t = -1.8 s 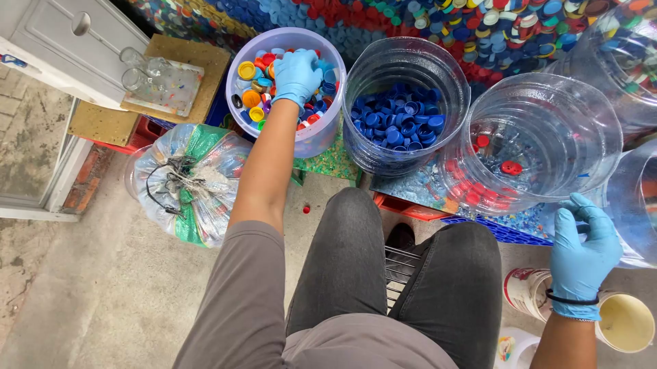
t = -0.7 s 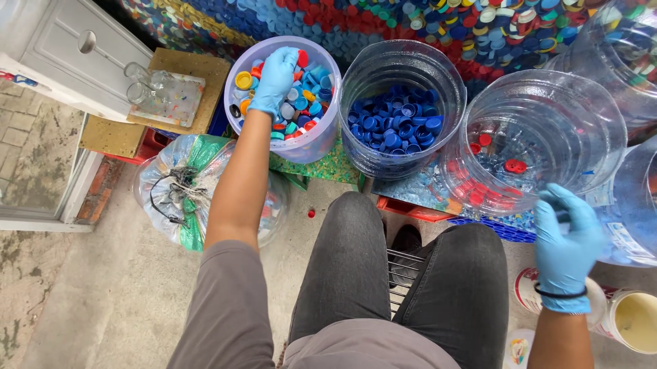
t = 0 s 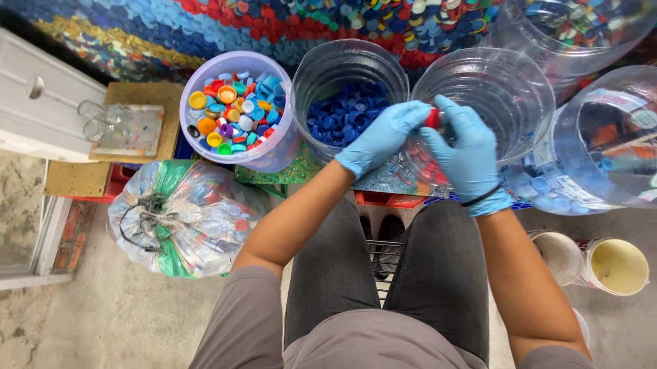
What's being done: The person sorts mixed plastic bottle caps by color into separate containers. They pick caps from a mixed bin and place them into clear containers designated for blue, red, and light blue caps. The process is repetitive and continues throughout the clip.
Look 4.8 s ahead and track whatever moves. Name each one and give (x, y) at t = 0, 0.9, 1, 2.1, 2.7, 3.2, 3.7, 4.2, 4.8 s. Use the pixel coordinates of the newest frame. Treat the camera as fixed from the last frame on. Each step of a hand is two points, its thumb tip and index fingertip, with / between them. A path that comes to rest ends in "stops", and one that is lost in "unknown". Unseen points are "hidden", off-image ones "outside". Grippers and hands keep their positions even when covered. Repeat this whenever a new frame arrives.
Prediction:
red bottle cap: hidden hidden hidden (277, 101) (470, 110) (457, 143) stops
left hand: (432, 105)/(437, 104) (224, 119)/(222, 104) (239, 114)/(228, 87) (266, 95)/(270, 99) (392, 114)/(401, 95) (252, 135)/(261, 121) (266, 130)/(266, 133) (271, 131)/(270, 132) (254, 119)/(250, 115)
right hand: (424, 130)/(437, 99) (500, 159)/(506, 143) (498, 168)/(503, 152) (451, 168)/(455, 151) (475, 117)/(474, 109) (492, 124)/(492, 112) (463, 188)/(463, 175) (460, 192)/(459, 180) (421, 185)/(421, 174)

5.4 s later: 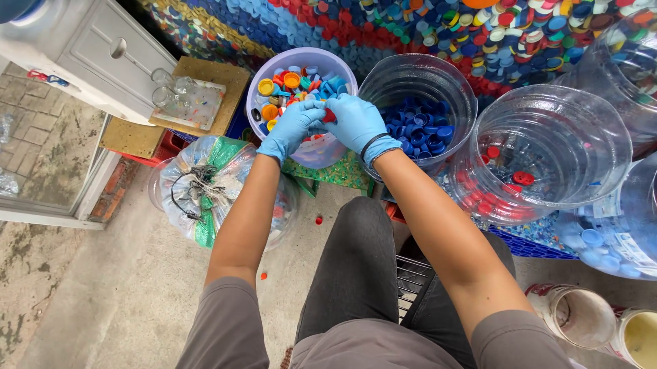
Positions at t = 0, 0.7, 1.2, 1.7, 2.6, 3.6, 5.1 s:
red bottle cap: (328, 115) (340, 100) (528, 144) hidden hidden hidden hidden
whitish bottle cap: hidden (332, 111) (325, 107) (403, 170) (327, 132) hidden hidden
left hand: (330, 106)/(332, 101) (327, 105)/(333, 99) (323, 103)/(325, 98) (402, 176)/(403, 164) (303, 111)/(309, 104) (363, 102)/(368, 90) (344, 95)/(340, 81)
right hand: (327, 124)/(327, 107) (336, 109)/(337, 87) (528, 150)/(540, 124) (447, 199)/(455, 178) (325, 140)/(322, 122) (389, 129)/(392, 108) (545, 222)/(545, 203)

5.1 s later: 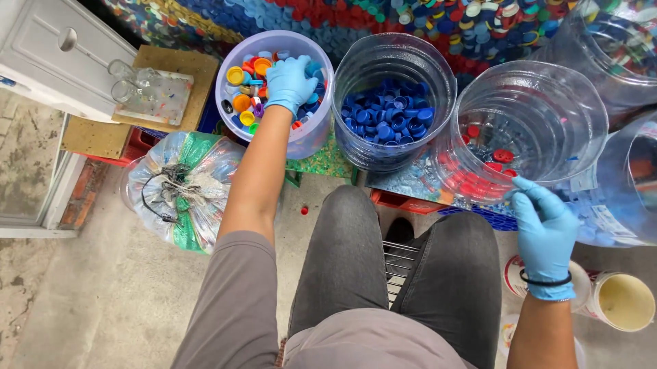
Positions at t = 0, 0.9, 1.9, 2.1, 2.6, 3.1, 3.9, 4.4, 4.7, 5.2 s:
sky blue bottle cap: hidden hidden hidden (268, 93) (258, 94) (264, 96) (381, 98) (397, 163) (429, 183) (488, 220)
left hand: (314, 76)/(309, 62) (319, 71)/(308, 69) (291, 97)/(292, 86) (288, 99)/(286, 83) (269, 105)/(273, 78) (271, 107)/(277, 84) (372, 113)/(388, 81) (392, 176)/(408, 138) (359, 170)/(371, 136) (465, 134)/(476, 116)
right hand: (518, 194)/(518, 176) (494, 216)/(496, 202) (374, 158)/(371, 139) (311, 107)/(304, 92) (306, 94)/(309, 98) (300, 85)/(299, 80) outside (416, 187)/(421, 152) (357, 182)/(351, 145) (448, 155)/(451, 128)

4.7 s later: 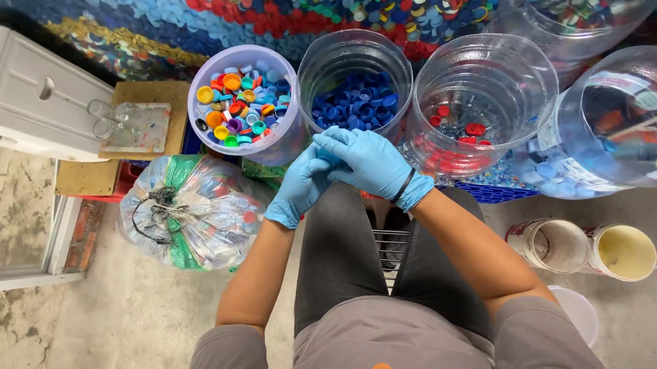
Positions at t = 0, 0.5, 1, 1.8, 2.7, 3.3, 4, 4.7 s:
sky blue bottle cap: (446, 162) (551, 188) outside stops
pale blue bottle cap: hidden hidden hidden hidden hidden (246, 99) (460, 115) hidden
left hand: (330, 163)/(337, 130) (420, 113)/(429, 95) (504, 64)/(520, 63) (243, 106)/(250, 93) (264, 109)/(265, 97) (256, 94)/(252, 95) (396, 146)/(391, 122) (260, 113)/(257, 104)
right hand: (331, 175)/(317, 141) (410, 136)/(407, 110) (647, 97)/outside (522, 67)/(523, 51) (442, 142)/(435, 127) (441, 149)/(434, 130) (450, 120)/(461, 103) (619, 125)/(624, 112)

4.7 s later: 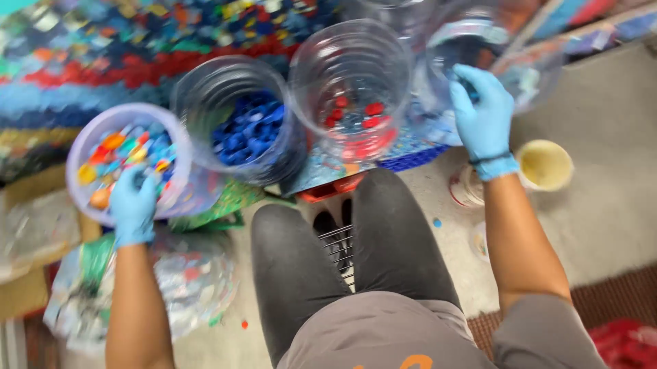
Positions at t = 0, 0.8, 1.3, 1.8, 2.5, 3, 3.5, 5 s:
left hand: (153, 176)/(146, 169) (153, 130)/(135, 128) (152, 141)/(146, 130) (129, 142)/(126, 138) (277, 175)/(266, 160) (152, 180)/(147, 171) (167, 153)/(164, 133) (256, 156)/(251, 140)
right hand: (456, 84)/(455, 71) (366, 164)/(360, 150) (374, 163)/(367, 151) (348, 167)/(341, 155) (283, 159)/(287, 147) (491, 66)/(502, 44) (400, 130)/(397, 120) (430, 77)/(437, 71)

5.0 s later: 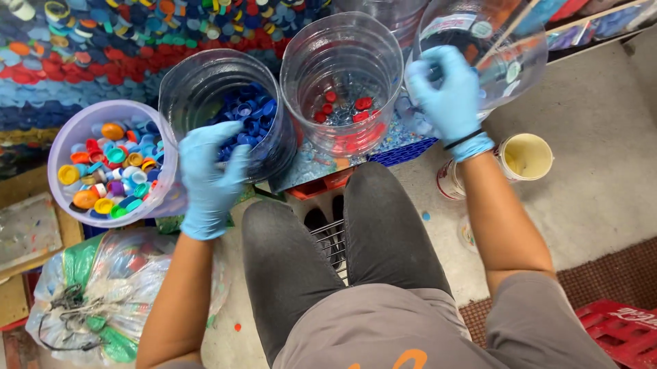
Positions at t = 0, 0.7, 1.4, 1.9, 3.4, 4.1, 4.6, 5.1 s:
left hand: (244, 144)/(239, 128) (124, 170)/(119, 156) (150, 121)/(137, 119) (149, 115)/(151, 117) (260, 171)/(254, 153) (144, 143)/(140, 144) (148, 142)/(152, 139) (160, 131)/(150, 121)
right hand: (414, 66)/(420, 60) (368, 118)/(361, 117) (340, 170)/(334, 160) (343, 172)/(338, 161) (261, 170)/(257, 150) (464, 67)/(470, 52) (367, 136)/(364, 119) (295, 158)/(288, 141)

